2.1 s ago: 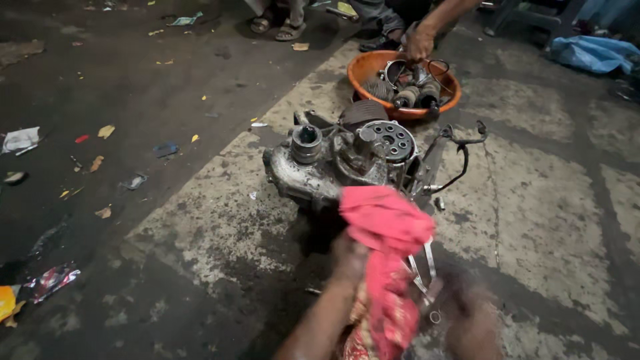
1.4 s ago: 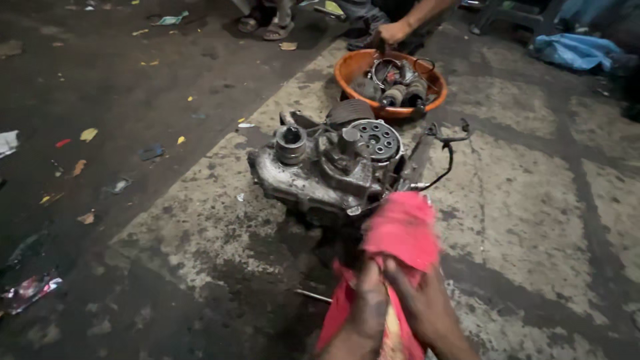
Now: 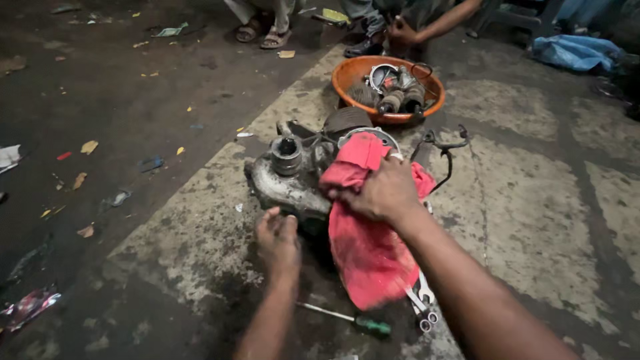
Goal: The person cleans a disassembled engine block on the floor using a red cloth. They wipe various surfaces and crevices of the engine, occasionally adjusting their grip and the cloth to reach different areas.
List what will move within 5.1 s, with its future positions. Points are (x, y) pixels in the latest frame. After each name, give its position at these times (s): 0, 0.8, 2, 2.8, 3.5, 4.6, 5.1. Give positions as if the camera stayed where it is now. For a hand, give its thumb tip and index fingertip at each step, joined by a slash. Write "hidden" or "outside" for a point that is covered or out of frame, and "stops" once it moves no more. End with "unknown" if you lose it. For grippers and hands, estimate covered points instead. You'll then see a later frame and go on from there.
red cloth with gold pattern: (372, 225) (359, 221) (356, 202) (410, 258) (215, 206) (275, 251) (275, 243)
dark greasy cleaning brush: hidden hidden hidden hidden (341, 346) (346, 259) (331, 206)
left hand: (290, 215)/(282, 206) (271, 216)/(266, 210) (235, 214)/(224, 206) (268, 210)/(267, 203) (227, 200)/(216, 183) (270, 228)/(246, 194) (274, 220)/(242, 193)
right hand: (346, 194)/(378, 185) (363, 235)/(349, 218) (286, 212)/(275, 192) (433, 245)/(441, 235) outside/(337, 350) (344, 259)/(346, 255) (326, 213)/(338, 207)

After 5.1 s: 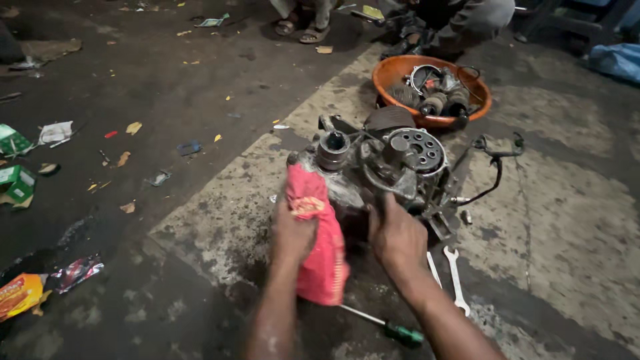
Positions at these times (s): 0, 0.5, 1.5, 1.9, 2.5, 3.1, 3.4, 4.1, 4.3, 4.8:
dark greasy cleaning brush: (377, 203) (355, 185) (358, 194) (361, 179) (363, 185) (367, 184) (382, 202) (348, 200) (360, 199) (400, 210)
left hand: (317, 212)/(285, 181) (316, 214)/(291, 186) (319, 222)/(295, 190) (328, 221)/(318, 206) (330, 223)/(314, 184) (326, 223)/(307, 189) (318, 220)/(295, 183) (320, 224)/(303, 186) (318, 224)/(307, 190) (322, 221)/(304, 185)
right hand: (372, 210)/(384, 204) (356, 214)/(356, 197) (353, 199)/(357, 191) (352, 183)/(355, 172) (359, 188)/(362, 182) (356, 189)/(357, 182) (371, 198)/(379, 200) (346, 205)/(350, 198) (355, 202)/(359, 195) (396, 208)/(405, 200)

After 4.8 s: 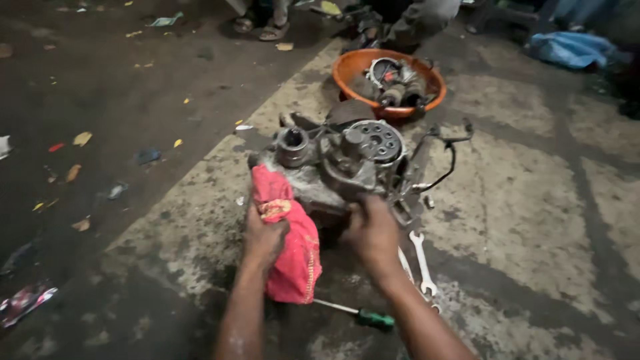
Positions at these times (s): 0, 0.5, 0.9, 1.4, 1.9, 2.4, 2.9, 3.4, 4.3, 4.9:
dark greasy cleaning brush: (358, 206) (386, 184) (384, 180) (384, 164) (378, 187) (379, 186) (360, 207) (360, 182) (327, 169) (350, 177)
left hand: (285, 224)/(265, 190) (295, 219)/(251, 189) (294, 223)/(259, 188) (293, 226)/(260, 192) (293, 222)/(259, 192) (292, 222)/(254, 188) stops
right hand: (354, 205)/(362, 196) (382, 190)/(382, 176) (381, 180)/(382, 175) (376, 164)/(379, 158) (373, 179)/(377, 181) (372, 183)/(376, 179) (358, 205)/(362, 204) (365, 219)/(358, 189) (346, 185)/(325, 171) (366, 204)/(348, 186)

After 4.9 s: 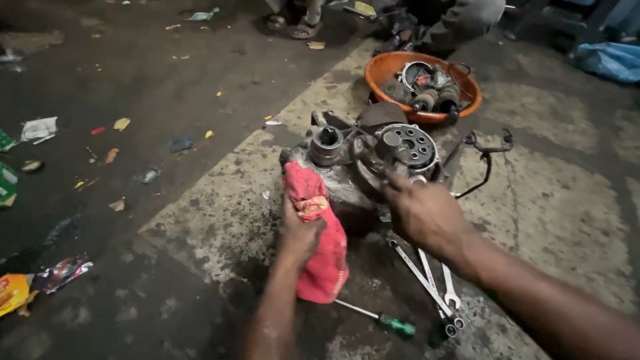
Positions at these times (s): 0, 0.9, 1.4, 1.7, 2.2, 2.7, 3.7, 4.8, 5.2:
dark greasy cleaning brush: (388, 178) (382, 176) (437, 171) (413, 169) (397, 192) (397, 191) (429, 160) (405, 131) (401, 138)
right hand: (403, 206)/(385, 187) (389, 197)/(381, 187) (442, 176)/(444, 161) (411, 172)/(416, 161) (403, 190)/(398, 193) (398, 190)/(396, 188) (427, 153)/(426, 146) (416, 150)/(398, 137) (414, 150)/(399, 139)

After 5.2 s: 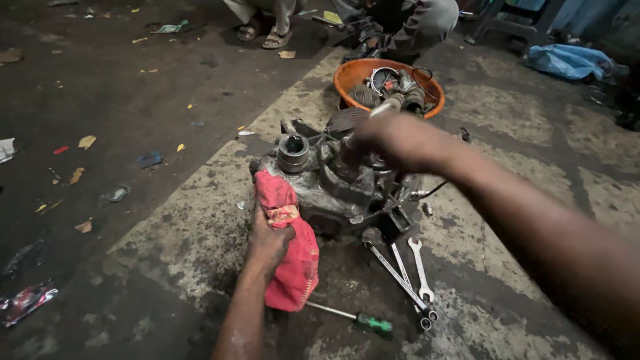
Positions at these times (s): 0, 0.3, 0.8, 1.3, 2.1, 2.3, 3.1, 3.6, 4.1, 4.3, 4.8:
dark greasy cleaning brush: (358, 143) (393, 151) (384, 160) (384, 162) (378, 161) (382, 158) (394, 163) (358, 161) (380, 163) (380, 162) (376, 180)
right hand: (371, 154)/(357, 144) (381, 157)/(382, 150) (377, 157)/(377, 149) (382, 164)/(375, 153) (389, 168)/(378, 150) (388, 168)/(375, 151) (393, 167)/(390, 158) (375, 171)/(366, 169) (383, 166)/(382, 157) (384, 175)/(381, 160) (370, 174)/(377, 168)

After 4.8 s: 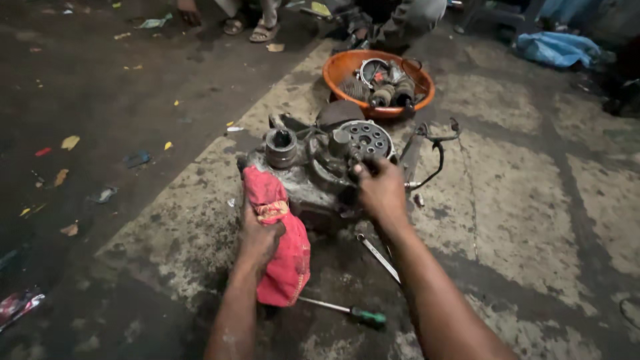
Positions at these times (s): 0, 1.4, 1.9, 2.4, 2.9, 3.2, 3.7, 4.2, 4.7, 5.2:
dark greasy cleaning brush: (364, 172) (375, 146) (368, 157) (358, 154) (372, 150) (368, 153) (374, 144) (353, 155) (357, 147) (384, 144)
right hand: (358, 166)/(364, 160) (376, 151)/(362, 139) (364, 153)/(361, 147) (366, 152)/(358, 139) (371, 157)/(360, 143) (372, 152)/(366, 145) (375, 150)/(361, 140) (360, 174)/(348, 155) (365, 169)/(346, 152) (376, 146)/(377, 134)

